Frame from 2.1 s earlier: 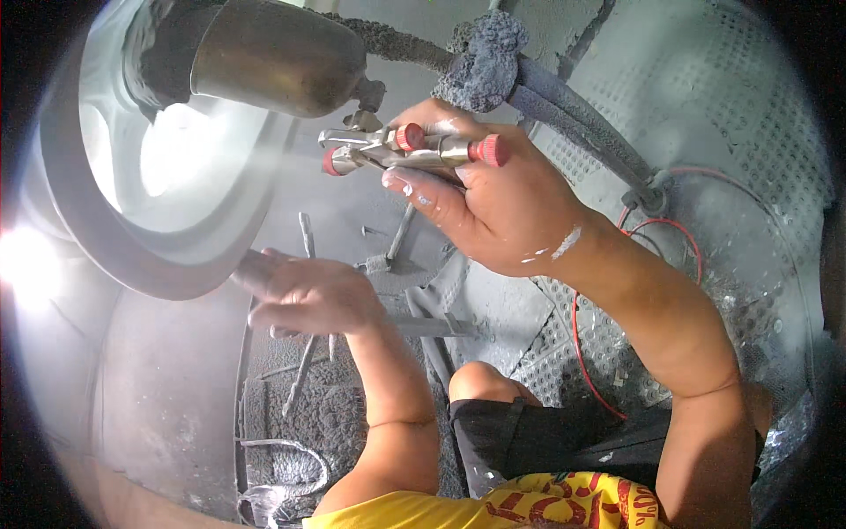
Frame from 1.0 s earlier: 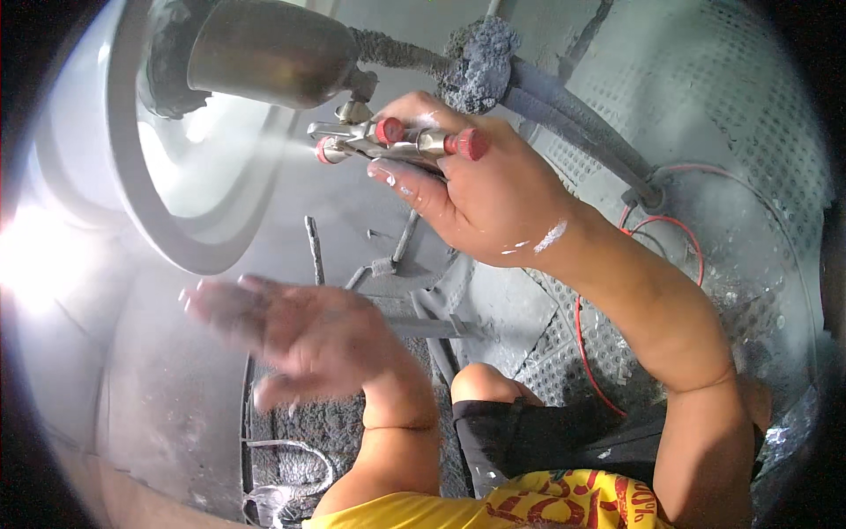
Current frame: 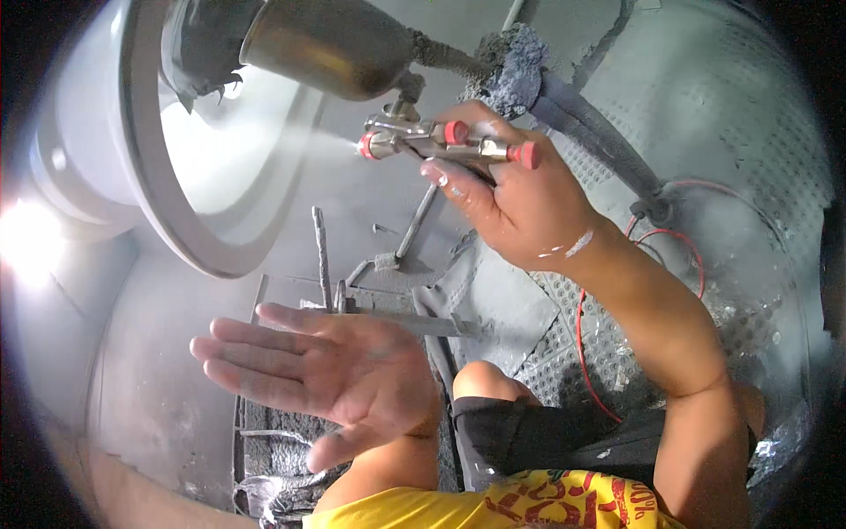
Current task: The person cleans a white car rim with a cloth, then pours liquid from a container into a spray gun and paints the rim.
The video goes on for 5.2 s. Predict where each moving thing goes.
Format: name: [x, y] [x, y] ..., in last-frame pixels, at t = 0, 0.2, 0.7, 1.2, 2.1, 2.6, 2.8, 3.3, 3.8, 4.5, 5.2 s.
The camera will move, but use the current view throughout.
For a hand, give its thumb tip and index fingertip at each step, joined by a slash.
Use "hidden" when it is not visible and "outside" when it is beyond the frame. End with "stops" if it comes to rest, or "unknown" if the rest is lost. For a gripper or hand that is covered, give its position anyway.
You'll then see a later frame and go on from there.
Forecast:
white five-spoke car rim: [159, 112] [166, 109] [171, 81] [175, 91] [199, 108] [189, 101] [175, 84] [186, 28] [183, 90] [185, 125] [173, 111]
metal spray gun with cup and red knobs: [412, 130] [412, 119] [420, 88] [431, 94] [427, 102] [423, 132] [423, 120] [408, 128] [455, 95] [438, 118] [419, 128]
left hand: [290, 462]/[211, 347] [273, 362]/[233, 273] [274, 455]/[200, 318] [236, 322]/[231, 242] [291, 435]/[213, 321] [285, 352]/[232, 258] [265, 298]/[247, 230] [266, 364]/[210, 269] [265, 277]/[255, 214] [275, 299]/[258, 228] [280, 318]/[254, 255]
right hand: [431, 177]/[437, 133] [426, 164]/[427, 122] [433, 136]/[432, 107] [442, 147]/[441, 121] [431, 154]/[438, 121] [440, 174]/[445, 152] [441, 169]/[445, 128] [426, 174]/[434, 126] [463, 139]/[457, 116] [456, 151]/[436, 128] [430, 171]/[439, 153]

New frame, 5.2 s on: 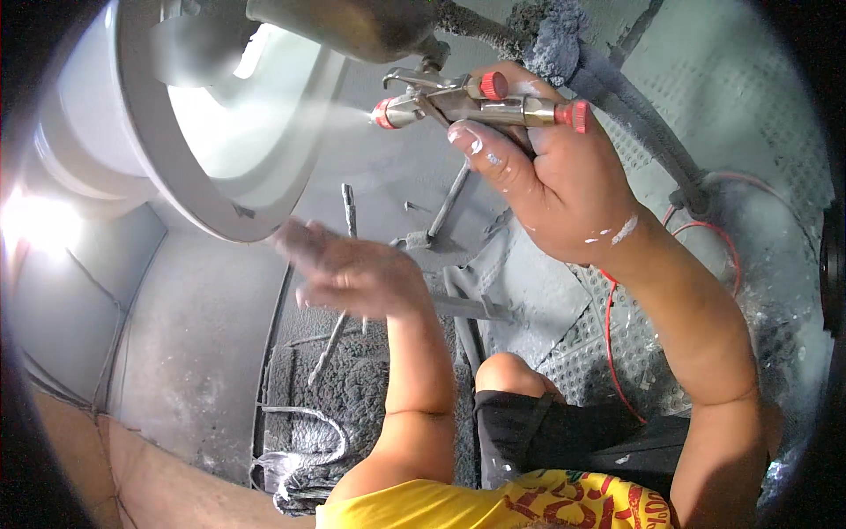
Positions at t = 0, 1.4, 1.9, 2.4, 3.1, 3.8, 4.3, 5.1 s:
white five-spoke car rim: [178, 93] [242, 95] [259, 88] [190, 78] [259, 56] [249, 40] [234, 48] outside
metal spray gun with cup and red knobs: [443, 95] [463, 83] [455, 79] [440, 115] outside hidden hidden hidden
left hand: [294, 302]/[270, 235] [272, 388]/[238, 259] [276, 330]/[263, 223] [322, 476]/[214, 357] [450, 124]/[288, 19] [429, 234]/[371, 227] [402, 226]/[329, 217] [337, 147]/[363, 127]
right hand: [456, 143]/[467, 123] [460, 127]/[474, 112] [460, 120]/[460, 98] [463, 156]/[456, 136] [686, 15]/[671, 9] unknown

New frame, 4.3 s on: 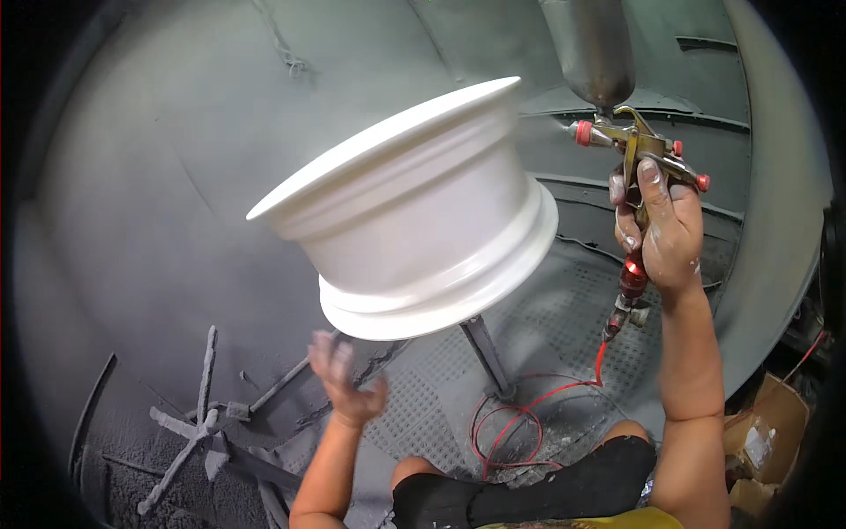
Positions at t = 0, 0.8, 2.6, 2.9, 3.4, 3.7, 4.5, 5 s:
metal spray gun with cup and red knobs: [628, 139] [639, 120] [574, 130] [447, 345] [299, 495] [318, 509] [366, 112] [517, 29]
left hand: [377, 372]/[349, 346] [285, 295]/[297, 290] outside [277, 411]/[302, 378] [224, 466]/[241, 390] [248, 469]/[233, 358] outside [347, 328]/[367, 341]
right hand: [649, 158]/[618, 153] [659, 137]/[629, 138] [584, 130]/[583, 143] [459, 431]/[463, 373] outside outside [359, 109]/[364, 129] [502, 25]/[516, 47]

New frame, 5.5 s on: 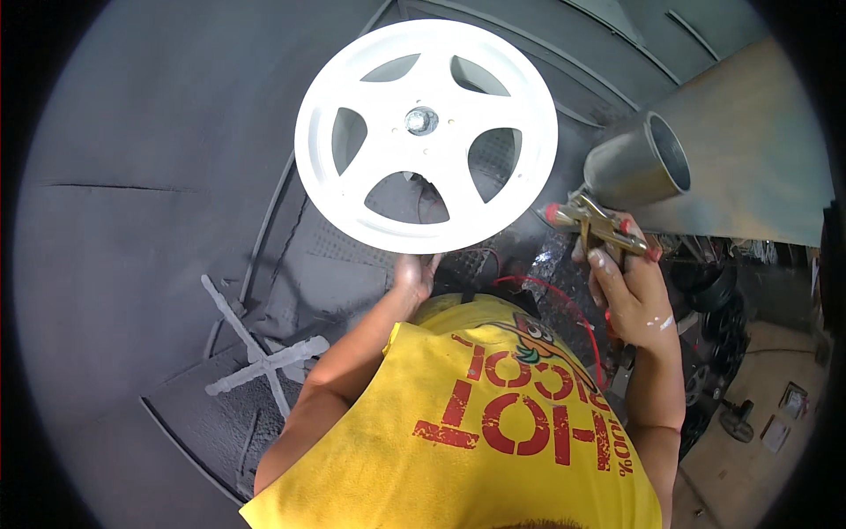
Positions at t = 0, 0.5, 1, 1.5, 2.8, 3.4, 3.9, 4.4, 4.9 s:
metal spray gun with cup and red knobs: [592, 218] [617, 145] [608, 126] [599, 115] [581, 132] [594, 136] [607, 131] [593, 136] [611, 148]
left hand: [414, 234]/[423, 229] [433, 241]/[444, 234] [419, 242]/[431, 235] [355, 228]/[369, 217] [372, 239]/[388, 232] [337, 233]/[355, 223] [394, 246]/[412, 243] [338, 228]/[355, 217] [395, 245]/[401, 238]
right hand: [598, 250]/[586, 236] [616, 177]/[618, 163] [608, 156]/[611, 147] [599, 142]/[601, 121] [586, 172]/[581, 153] [593, 164]/[596, 143] [604, 155]/[611, 140] [591, 166]/[597, 145] [609, 189]/[603, 167]

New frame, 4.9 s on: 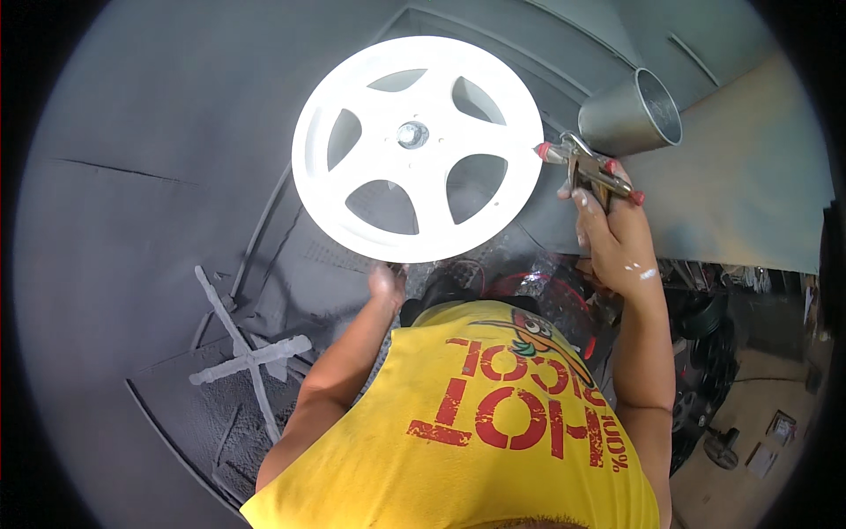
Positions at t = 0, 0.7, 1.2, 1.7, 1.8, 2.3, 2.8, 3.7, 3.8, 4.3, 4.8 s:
white five-spoke car rim: [416, 145] [414, 152] [412, 154] [410, 153] [410, 151] [410, 149] [406, 151] [402, 156] [405, 155] [416, 164] [434, 168]
metal spray gun with cup and red knobs: [584, 159] [552, 203] [554, 207] [513, 247] [523, 235] [536, 234] [553, 205] [584, 194] [591, 184] [531, 230] [592, 172]
left hand: [383, 251]/[390, 245] [360, 232]/[365, 228] [391, 246]/[396, 244] [445, 261]/[447, 257] [435, 262]/[436, 257] [393, 248]/[394, 246] [394, 254]/[400, 251] [420, 256]/[421, 252] [415, 255]/[416, 250] [448, 258]/[456, 251] [443, 363]/[450, 361]
right hand: [580, 198]/[576, 178] [556, 228]/[541, 203] [558, 240]/[553, 215] [523, 277]/[512, 253] [531, 267]/[522, 242] [544, 267]/[535, 240] [555, 236]/[551, 212] [581, 225]/[582, 204] [587, 216]/[586, 194] [541, 257]/[530, 228] [595, 205]/[586, 187]

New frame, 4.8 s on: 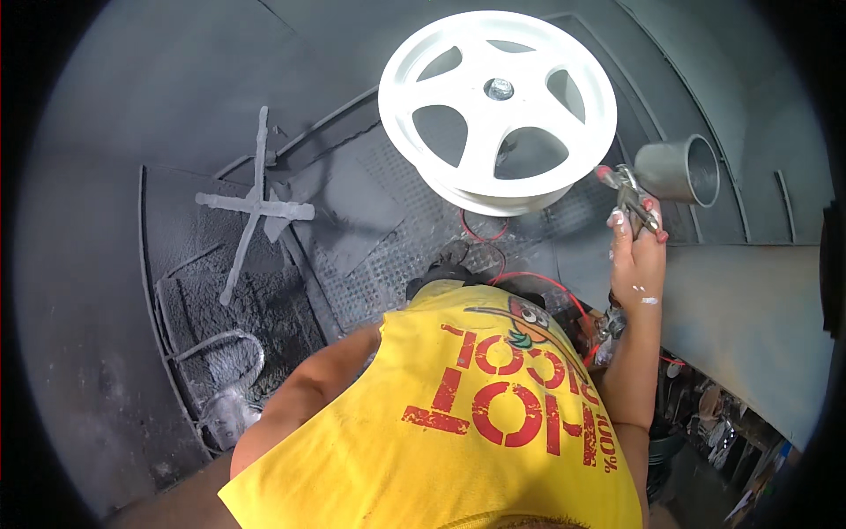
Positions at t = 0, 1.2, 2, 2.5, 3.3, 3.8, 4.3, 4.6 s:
white five-spoke car rim: [497, 106] [481, 86] [482, 79] [479, 75] [471, 66] [466, 60] [472, 73] [481, 84]
metal spray gun with cup and red knobs: [631, 189] [593, 102] [568, 134] [583, 129] [599, 41] [581, 24] [534, 1] [515, 4]
left hand: [410, 308]/[417, 312] [415, 124]/[423, 124] [456, 204]/[461, 208] [457, 201]/[461, 206] [433, 186]/[436, 189] [414, 156]/[417, 161] [443, 197]/[442, 205] [459, 215]/[459, 218]
right hand: [619, 218]/[619, 201] [586, 129]/[589, 106] [570, 159]/[566, 139] [583, 156]/[582, 131] [587, 58]/[581, 70] [570, 37]/[582, 52] [525, 18]/[536, 35] [509, 20]/[528, 30]

